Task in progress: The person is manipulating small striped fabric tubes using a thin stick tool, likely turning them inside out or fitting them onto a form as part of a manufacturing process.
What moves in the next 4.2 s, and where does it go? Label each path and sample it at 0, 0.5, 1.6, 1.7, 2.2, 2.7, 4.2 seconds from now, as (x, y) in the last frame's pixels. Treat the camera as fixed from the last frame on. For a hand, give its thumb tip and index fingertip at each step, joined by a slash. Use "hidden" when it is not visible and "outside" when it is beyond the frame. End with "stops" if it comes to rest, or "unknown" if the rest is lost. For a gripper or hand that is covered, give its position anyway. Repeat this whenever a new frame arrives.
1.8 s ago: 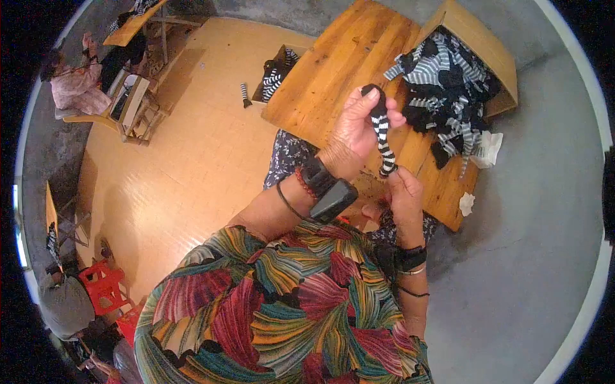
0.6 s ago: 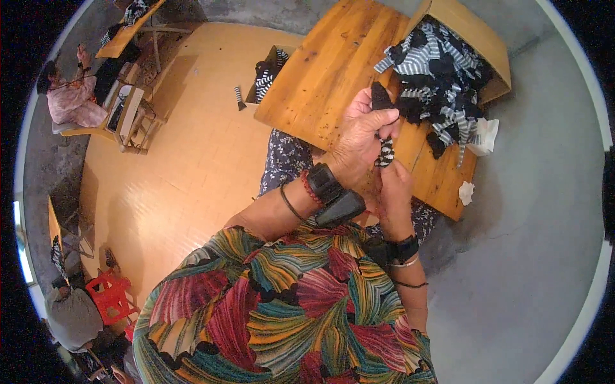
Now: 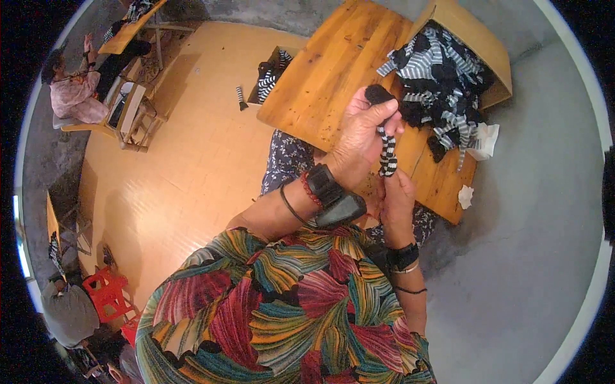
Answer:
left hand: (394, 101)/(384, 100) (391, 112)/(390, 105) (377, 83)/(384, 93) (375, 81)/(382, 92) (385, 97)/(388, 101) (377, 87)/(386, 98) (362, 83)/(380, 87)

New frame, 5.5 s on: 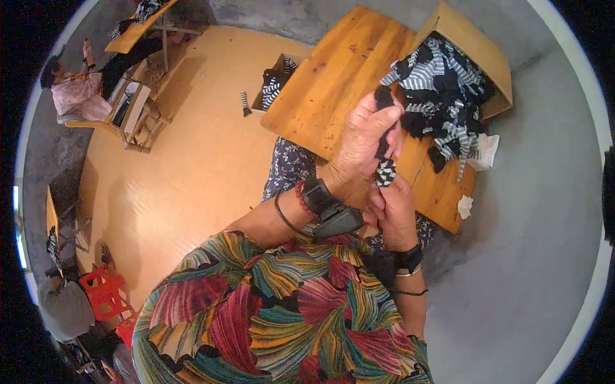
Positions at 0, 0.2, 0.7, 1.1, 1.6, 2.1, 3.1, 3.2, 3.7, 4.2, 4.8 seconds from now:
black and white striped fabric tube with black end: (383, 144) (382, 143) (377, 151) (375, 146) (375, 149) (374, 145) (382, 152) (380, 153) (372, 146) (393, 144) (393, 153)
thin dark stick with yellow band: hidden hidden hidden (378, 192) hidden hidden hidden hidden (380, 193) (392, 201) (391, 207)
left hand: (396, 108)/(398, 110) (375, 89)/(397, 97) (389, 100)/(390, 123) (385, 96)/(396, 108) (370, 95)/(388, 112) (375, 98)/(383, 100) (386, 103)/(393, 119) (389, 105)/(392, 121) (373, 99)/(386, 115) (370, 103)/(375, 112) (397, 121)/(399, 124)
right hand: (384, 176)/(377, 188) (389, 179)/(381, 192) (386, 181)/(379, 186) (383, 180)/(373, 189) (383, 185)/(377, 192) (383, 177)/(379, 188) (397, 184)/(389, 190) (393, 185)/(386, 190) (382, 179)/(372, 188) (395, 190)/(384, 197) (394, 195)/(383, 203)

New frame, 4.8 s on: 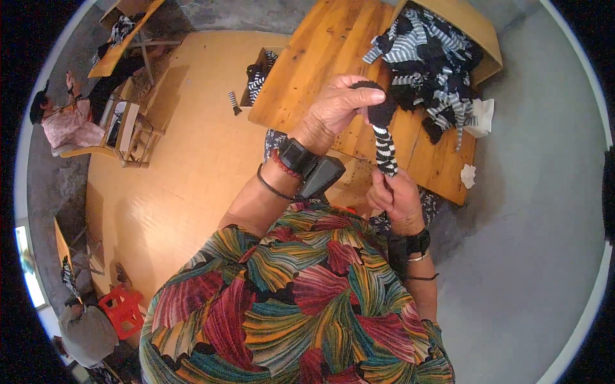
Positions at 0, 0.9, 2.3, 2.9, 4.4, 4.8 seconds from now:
black and white striped fabric tube with black end: (381, 127) (373, 126) (381, 128) (376, 121) (387, 119) (391, 119)
left hand: (378, 93)/(382, 96) (362, 110)/(373, 91) (377, 93)/(381, 110) (373, 93)/(375, 99) (373, 94)/(377, 98) (384, 92)/(391, 99)
right hand: (389, 171)/(378, 180) (386, 176)/(380, 190) (395, 172)/(390, 186) (388, 167)/(380, 182) (397, 165)/(392, 178) (400, 162)/(396, 174)

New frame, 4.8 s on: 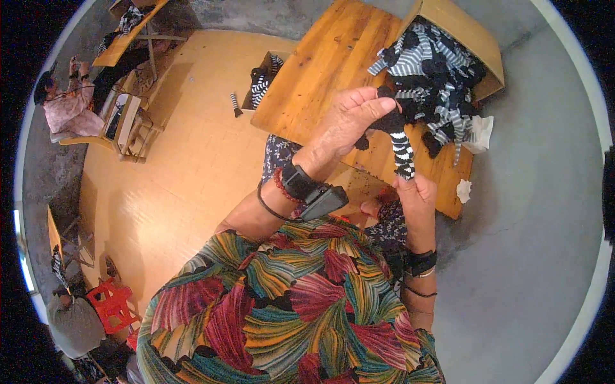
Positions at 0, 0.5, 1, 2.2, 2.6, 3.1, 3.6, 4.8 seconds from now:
black and white striped fabric tube with black end: (396, 132) (392, 138) (380, 137) (389, 139) (388, 134) (392, 136) (398, 134) (378, 142)
left hand: (392, 104)/(398, 112) (388, 117)/(387, 117) (381, 91)/(384, 109) (394, 105)/(398, 112) (393, 103)/(394, 114) (377, 112)/(378, 111) (362, 126)/(363, 121) (381, 108)/(385, 122)
right hand: (402, 174)/(397, 185) (396, 178)/(391, 191) (391, 176)/(392, 185) (391, 177)/(383, 190) (398, 171)/(393, 181) (397, 180)/(389, 190) (402, 177)/(394, 187) (379, 176)/(372, 190)

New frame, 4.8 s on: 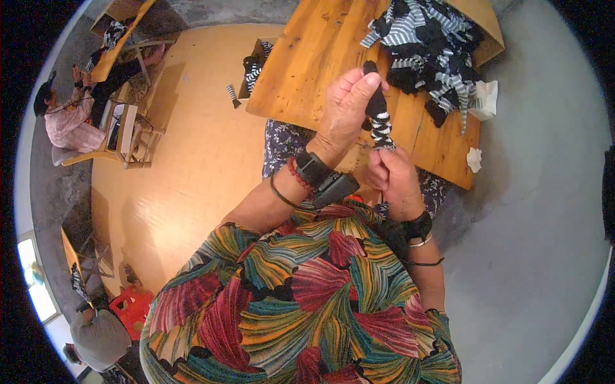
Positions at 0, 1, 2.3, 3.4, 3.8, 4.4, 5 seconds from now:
black and white striped fabric tube with black end: (378, 112) (339, 99) (382, 136) (247, 98) (253, 73) hidden hidden
thin dark stick with yellow band: hidden (440, 125) (403, 111) (375, 136) (386, 133) (413, 139) (483, 113)
grey striped fabric tube with black end: (464, 121) (464, 121) (464, 121) (464, 121) (464, 121) (464, 121) (475, 110)
left hand: (374, 76)/(381, 90) (328, 53)/(338, 67) (333, 116)/(341, 126) (247, 73)/(250, 76) (238, 52)/(245, 57) (318, 126)/(318, 124) (313, 127)/(314, 126)
right hand: (382, 147)/(376, 163) (416, 155)/(416, 154) (387, 146)/(384, 145) (376, 166)/(374, 166) (383, 163)/(380, 164) (409, 161)/(406, 165) (467, 122)/(469, 122)

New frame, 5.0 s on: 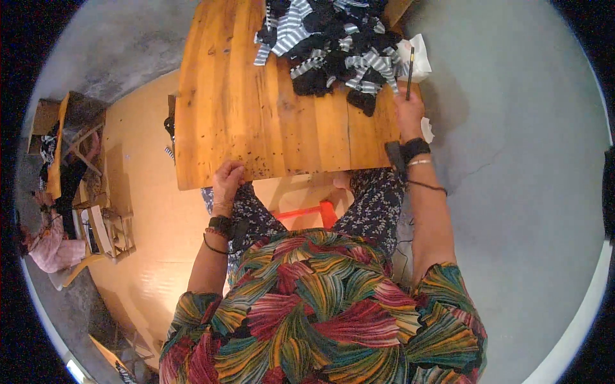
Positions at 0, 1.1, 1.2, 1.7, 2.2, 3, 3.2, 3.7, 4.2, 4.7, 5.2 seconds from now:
thin dark stick with yellow band: (410, 75) (346, 114) (341, 114) (298, 126) (303, 121) (295, 124) (300, 123) (294, 126) (305, 119) (293, 127) (307, 123)
grey striped fabric tube with black end: (393, 84) (321, 157) (313, 159) (272, 173) (269, 168) (279, 182) (283, 183) (290, 178) (271, 172) (284, 189) (280, 167)
left hand: (241, 167)/(242, 165) (288, 160)/(294, 162) (293, 160)/(299, 163) (287, 154)/(295, 152) (286, 151)/(288, 147) (303, 164)/(303, 164) (304, 164)/(304, 167) (297, 153)/(301, 157) (302, 163)/(303, 169) (294, 158)/(293, 158) (298, 156)/(303, 151)
right hand: (394, 93)/(398, 91) (338, 151)/(337, 153) (334, 151)/(333, 153) (303, 165)/(303, 167) (298, 164)/(298, 162) (306, 161)/(308, 164) (308, 162)/(309, 167) (309, 158)/(314, 160) (309, 156)/(309, 160) (302, 168)/(301, 173) (303, 162)/(307, 162)

